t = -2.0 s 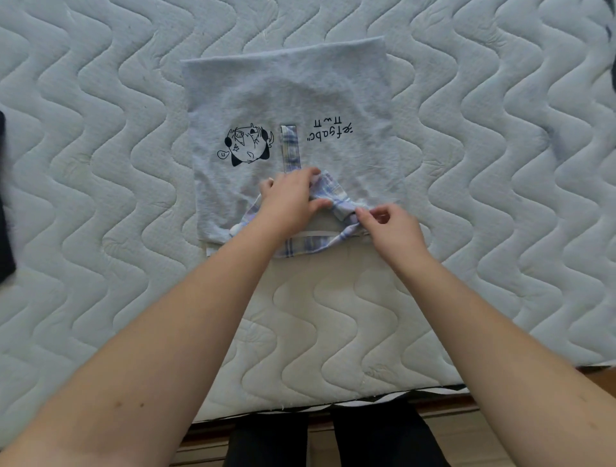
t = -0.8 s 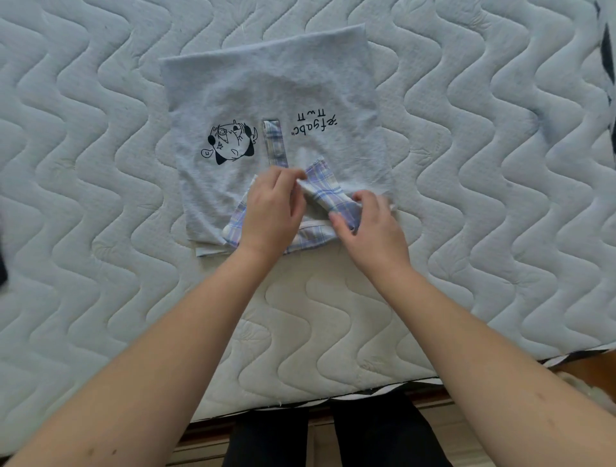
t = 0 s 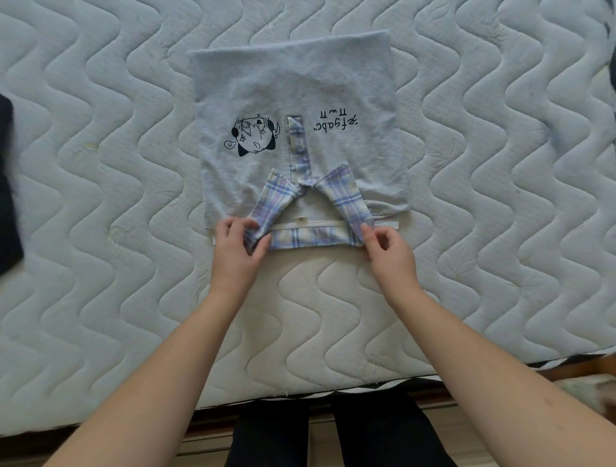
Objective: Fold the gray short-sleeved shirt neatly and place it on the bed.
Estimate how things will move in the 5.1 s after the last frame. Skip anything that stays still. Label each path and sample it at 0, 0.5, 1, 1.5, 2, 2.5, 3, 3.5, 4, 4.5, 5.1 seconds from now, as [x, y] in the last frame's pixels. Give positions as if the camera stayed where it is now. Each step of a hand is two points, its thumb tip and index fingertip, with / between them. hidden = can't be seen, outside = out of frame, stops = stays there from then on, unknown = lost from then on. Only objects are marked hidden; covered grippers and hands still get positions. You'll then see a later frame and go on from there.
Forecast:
gray polo shirt with plaid collar: [299, 139] [299, 137] [300, 138] [300, 140] [301, 158] [280, 178] [260, 187] [266, 201] [268, 196] [271, 190] [251, 196]
left hand: [265, 237]/[257, 226] [243, 225]/[239, 220] [225, 197]/[212, 206] [223, 210]/[224, 209] [227, 231]/[224, 227] [182, 201]/[176, 198] [154, 210]/[137, 202] [206, 290]/[206, 288] [288, 285]/[284, 291] [299, 287]/[299, 279] [240, 269]/[235, 260]
right hand: [360, 227]/[366, 239] [363, 225]/[374, 217] [397, 189]/[401, 202] [381, 202]/[389, 205] [380, 224]/[386, 222] [302, 285]/[308, 287] [273, 301]/[294, 316] [180, 207]/[170, 199] [186, 185]/[150, 164] [202, 184]/[191, 161] [206, 145]/[218, 122]

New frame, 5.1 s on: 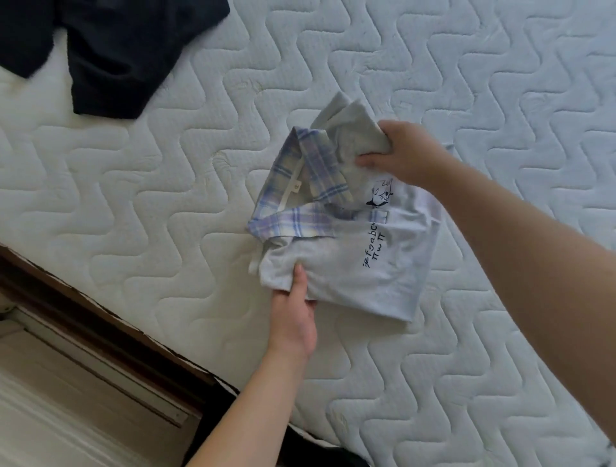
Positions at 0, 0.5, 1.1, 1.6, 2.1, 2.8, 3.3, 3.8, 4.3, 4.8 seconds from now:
gray polo shirt with plaid collar: [356, 221] [406, 336] outside outside hidden outside outside outside outside outside
left hand: [302, 266]/[301, 255] [311, 279]/[320, 278] outside unknown
right hand: [356, 161]/[377, 152] [500, 349]/[500, 328] outside outside unknown

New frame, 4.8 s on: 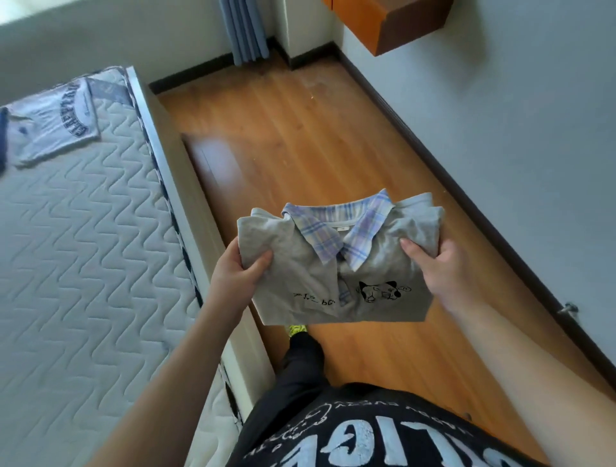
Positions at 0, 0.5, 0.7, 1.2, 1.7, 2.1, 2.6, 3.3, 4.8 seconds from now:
gray polo shirt with plaid collar: [340, 268] [273, 141] [279, 100] [243, 19] outside outside outside [39, 16] [43, 104]
left hand: [271, 251]/[265, 232] [211, 124]/[213, 122] [222, 81]/[223, 82] [192, 8]/[191, 7] outside outside outside [28, 44]/[30, 48] [25, 137]/[18, 137]
right hand: [401, 238]/[404, 235] [320, 114]/[325, 108] [319, 75]/[325, 75] outside/[276, 7] outside outside outside outside [16, 89]/[10, 89]

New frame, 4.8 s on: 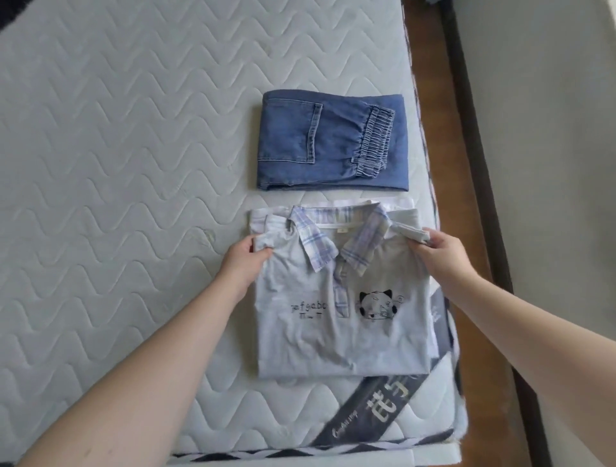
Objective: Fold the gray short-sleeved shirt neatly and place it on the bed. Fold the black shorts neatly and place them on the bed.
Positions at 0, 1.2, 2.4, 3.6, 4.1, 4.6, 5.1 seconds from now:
gray polo shirt with plaid collar: [342, 294] [339, 271] [342, 287] [340, 271] [332, 257] stops
left hand: [272, 252]/[274, 241] [272, 323]/[263, 314] [308, 231]/[294, 207] [323, 334]/[312, 307] [292, 412]/[280, 379] outside unknown
right hand: [409, 241]/[404, 234] [403, 323]/[423, 332] [355, 226]/[370, 200] [352, 334]/[361, 305] [398, 415]/[400, 374] outside unknown

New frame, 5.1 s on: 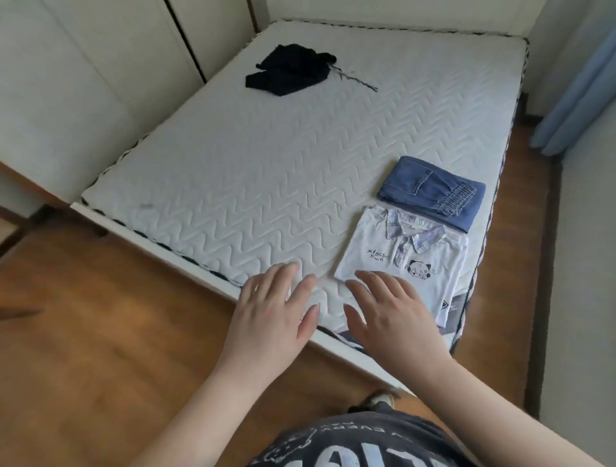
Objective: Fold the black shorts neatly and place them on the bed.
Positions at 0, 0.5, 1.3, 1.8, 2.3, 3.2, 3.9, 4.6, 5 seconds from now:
left hand: [310, 304]/[306, 280] [44, 439]/[45, 405] outside outside outside outside outside outside outside
right hand: [353, 305]/[355, 288] [129, 390]/[128, 375] outside outside outside outside outside outside outside

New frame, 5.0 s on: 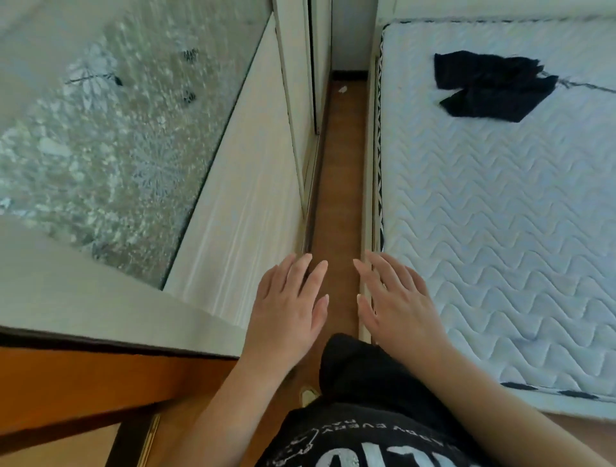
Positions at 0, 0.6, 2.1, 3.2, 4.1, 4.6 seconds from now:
black drawstring shorts: [494, 85] [494, 85] [494, 85] [494, 85] [488, 94] [453, 121]
left hand: [324, 294]/[318, 264] [351, 182]/[343, 168] [463, 25]/[475, 18] [465, 45]/[480, 40] [462, 91]/[469, 93] [437, 115]/[438, 113]
right hand: [362, 294]/[363, 263] [374, 174]/[374, 154] [482, 32]/[502, 22] [472, 54]/[490, 53] [476, 110]/[477, 108] [442, 125]/[447, 125]

